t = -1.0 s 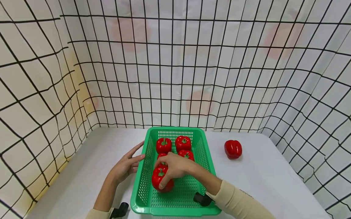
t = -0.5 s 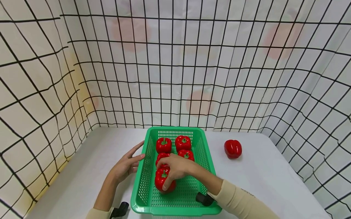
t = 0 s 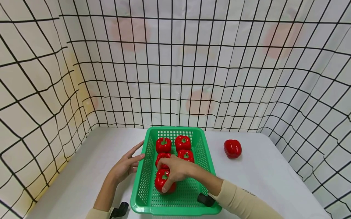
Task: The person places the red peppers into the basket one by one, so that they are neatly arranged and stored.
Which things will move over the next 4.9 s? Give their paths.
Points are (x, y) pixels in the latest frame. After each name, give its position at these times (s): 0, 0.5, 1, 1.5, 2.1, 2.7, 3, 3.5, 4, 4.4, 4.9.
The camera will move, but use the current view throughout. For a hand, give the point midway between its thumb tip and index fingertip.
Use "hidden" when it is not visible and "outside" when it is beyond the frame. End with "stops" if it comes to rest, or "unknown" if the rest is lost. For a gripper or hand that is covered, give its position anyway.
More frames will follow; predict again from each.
right hand: (163, 180) (164, 181) (164, 180) (164, 179) (172, 165) (188, 156) (203, 151) (218, 144) (228, 139) (232, 139) (233, 137)

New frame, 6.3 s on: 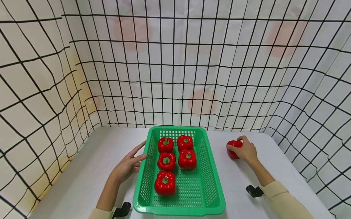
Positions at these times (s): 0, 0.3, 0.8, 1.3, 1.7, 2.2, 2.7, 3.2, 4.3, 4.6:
red bell pepper: (235, 150) (235, 151) (236, 152) (239, 154) (239, 154) (238, 154) (239, 155) (238, 155) (224, 138) (215, 139)
right hand: (236, 144) (236, 145) (238, 148) (242, 151) (241, 149) (240, 149) (240, 150) (238, 150) (224, 134) (216, 135)

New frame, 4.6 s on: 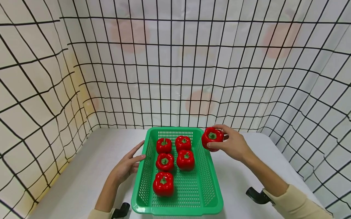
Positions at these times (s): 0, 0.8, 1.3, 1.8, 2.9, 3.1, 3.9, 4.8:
red bell pepper: (212, 139) (195, 158) (188, 171) (186, 176) (187, 183) stops
right hand: (213, 135) (194, 155) (187, 166) (185, 174) (185, 182) stops

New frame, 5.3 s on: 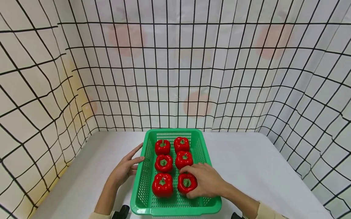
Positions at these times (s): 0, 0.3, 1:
right hand: (186, 183) (186, 183) (194, 155)

